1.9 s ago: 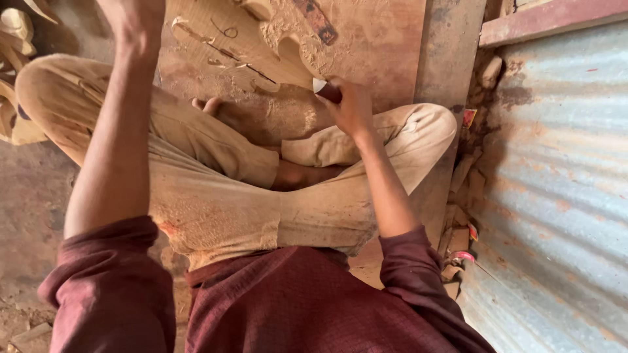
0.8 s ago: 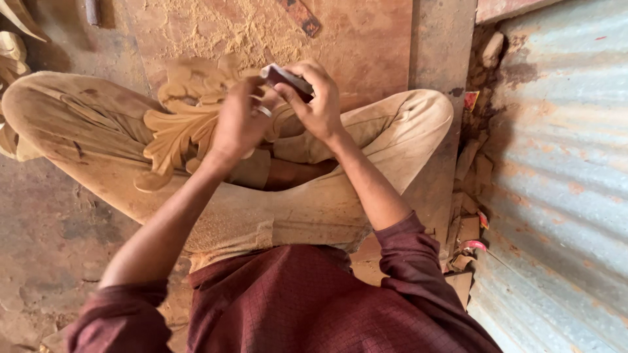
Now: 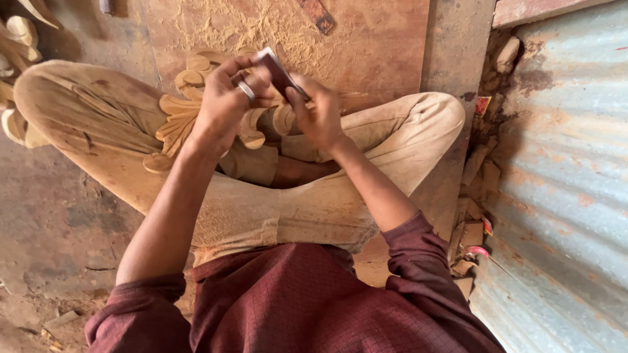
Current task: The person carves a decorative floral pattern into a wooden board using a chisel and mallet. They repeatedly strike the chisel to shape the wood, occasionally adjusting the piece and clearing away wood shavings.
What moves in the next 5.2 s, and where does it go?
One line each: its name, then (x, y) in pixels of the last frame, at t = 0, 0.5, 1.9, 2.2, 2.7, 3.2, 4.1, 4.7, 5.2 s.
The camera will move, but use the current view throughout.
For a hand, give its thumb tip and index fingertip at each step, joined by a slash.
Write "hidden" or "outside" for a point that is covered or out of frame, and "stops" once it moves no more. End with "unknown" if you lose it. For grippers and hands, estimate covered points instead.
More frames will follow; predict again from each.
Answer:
carved floral wooden panel: (216, 108) (216, 108) (216, 108) (224, 107) (230, 104) (227, 61) (197, 63) (204, 73) (211, 74)
folded dark brown sandpaper: (280, 75) (276, 91) (295, 109) (301, 112) (320, 85) (340, 57) (307, 59) (296, 70) hidden
left hand: (260, 74)/(260, 65) (273, 86)/(270, 80) (278, 104)/(283, 95) (291, 108)/(291, 103) (285, 133)/(278, 83) (244, 37)/(245, 28) (208, 44)/(205, 46) (222, 44)/(219, 46) (225, 56)/(226, 58)
right hand: (287, 90)/(280, 78) (278, 105)/(274, 102) (293, 115)/(297, 105) (297, 113)/(288, 92) (334, 90)/(327, 64) (340, 61)/(335, 35) (304, 66)/(301, 38) (298, 76)/(289, 35) (295, 76)/(291, 36)

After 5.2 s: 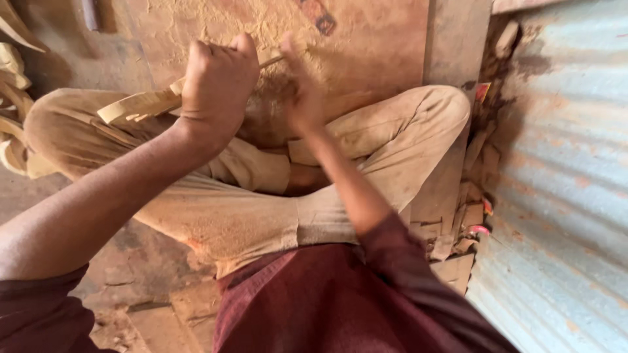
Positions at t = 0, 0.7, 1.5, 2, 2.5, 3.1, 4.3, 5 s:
carved floral wooden panel: (211, 83) (225, 73) (212, 80) (202, 82) (202, 81) (201, 82) (216, 79) (208, 81)
left hand: (219, 59)/(222, 62) (243, 52)/(245, 52) (227, 57)/(229, 58) (217, 59)/(219, 62) (214, 55)/(215, 59) (215, 60)/(215, 62) (223, 57)/(227, 62) (219, 61)/(220, 61)
right hand: (293, 72)/(286, 33) (301, 73)/(300, 29) (280, 85)/(286, 42) (283, 76)/(286, 35) (275, 71)/(279, 31) (287, 72)/(280, 32) (302, 79)/(300, 45) (296, 69)/(289, 32)

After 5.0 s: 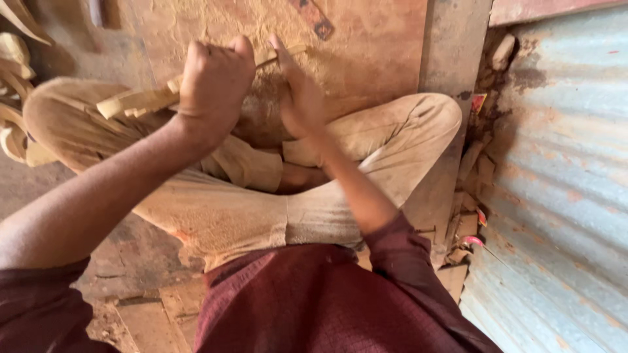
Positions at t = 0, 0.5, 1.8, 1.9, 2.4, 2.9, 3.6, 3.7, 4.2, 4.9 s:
carved floral wooden panel: (208, 80) (206, 79) (199, 82) (202, 78) (197, 81) (204, 77) (199, 77) (197, 76) (197, 86) (200, 91)
folded dark brown sandpaper: hidden hidden hidden hidden hidden (298, 57) (296, 59) (284, 71) (281, 80) (282, 92)
left hand: (220, 62)/(221, 61) (221, 58)/(221, 56) (214, 58)/(216, 58) (214, 60)/(213, 60) (216, 57)/(217, 57) (213, 56)/(213, 60) (214, 58)/(213, 55) (210, 59)/(210, 54) (212, 67)/(210, 65) (216, 70)/(213, 74)
right hand: (296, 73)/(290, 36) (302, 73)/(288, 30) (290, 73)/(285, 28) (289, 75)/(288, 27) (270, 72)/(281, 33) (295, 45)/(299, 27) (282, 51)/(273, 35) (281, 54)/(267, 42) (282, 67)/(277, 55) (291, 65)/(284, 55)

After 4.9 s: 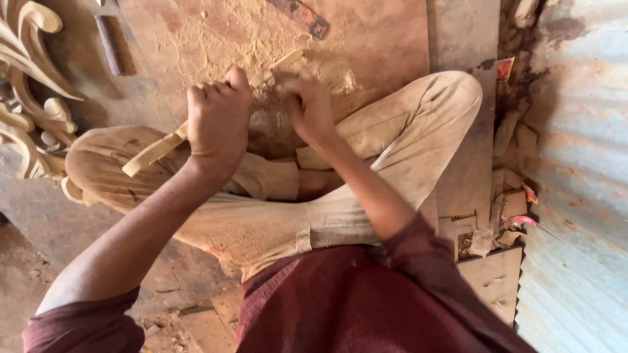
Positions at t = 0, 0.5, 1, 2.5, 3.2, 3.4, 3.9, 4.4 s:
carved floral wooden panel: (216, 113) (229, 106) (227, 105) (208, 104) (210, 106) (207, 103) stops
folded dark brown sandpaper: (293, 98) (297, 87) (298, 93) (282, 82) (298, 66) (302, 62) stops
left hand: (227, 90)/(224, 95) (234, 86)/(238, 89) (233, 81)/(233, 84) (221, 84)/(222, 85) (222, 86)/(224, 87) (220, 85)/(221, 86) stops
right hand: (297, 70)/(289, 61) (296, 50)/(289, 46) (299, 65)/(294, 61) (287, 74)/(281, 68) (289, 66)/(278, 60) (289, 63)/(283, 54) (285, 58)/(277, 45) (290, 58)/(282, 49)

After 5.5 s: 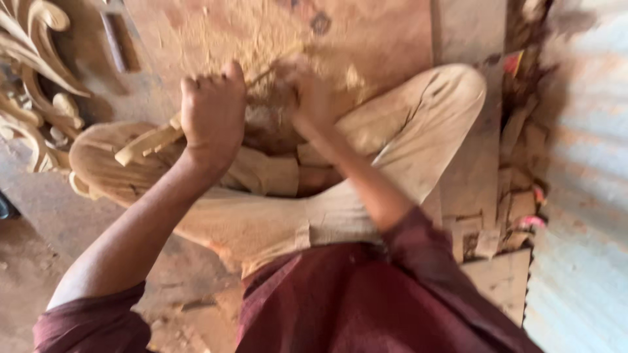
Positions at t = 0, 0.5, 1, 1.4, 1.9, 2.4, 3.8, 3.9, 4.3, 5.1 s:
folded dark brown sandpaper: (290, 88) (287, 82) (287, 81) (305, 57) (301, 58) (305, 60) (279, 80) (303, 57) (279, 89) hidden
left hand: (225, 87)/(223, 87) (225, 85)/(221, 87) (224, 84)/(220, 83) (220, 82)/(220, 84) (215, 84)/(214, 85) (217, 83)/(216, 84) (213, 85)/(212, 78) (212, 85)/(211, 78) (212, 84)/(210, 82) (217, 82)/(213, 82)
right hand: (291, 56)/(289, 46) (287, 61)/(280, 53) (286, 58)/(280, 51) (287, 54)/(282, 45) (280, 59)/(275, 49) (289, 50)/(281, 40) (274, 66)/(273, 72) (282, 63)/(277, 59) (279, 74)/(279, 65) (273, 89)/(259, 62)

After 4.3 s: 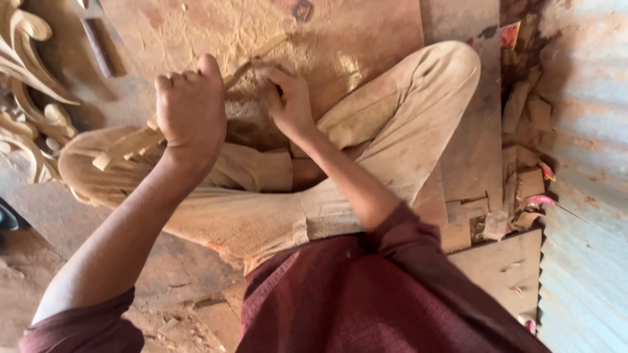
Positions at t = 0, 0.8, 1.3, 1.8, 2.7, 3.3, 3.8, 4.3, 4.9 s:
right hand: (269, 67)/(268, 58) (265, 83)/(247, 56) (277, 70)/(263, 31) (280, 70)/(265, 32) (281, 69)/(264, 32) (279, 79)/(265, 39) (267, 88)/(265, 61) (284, 74)/(267, 37) (271, 78)/(256, 36)

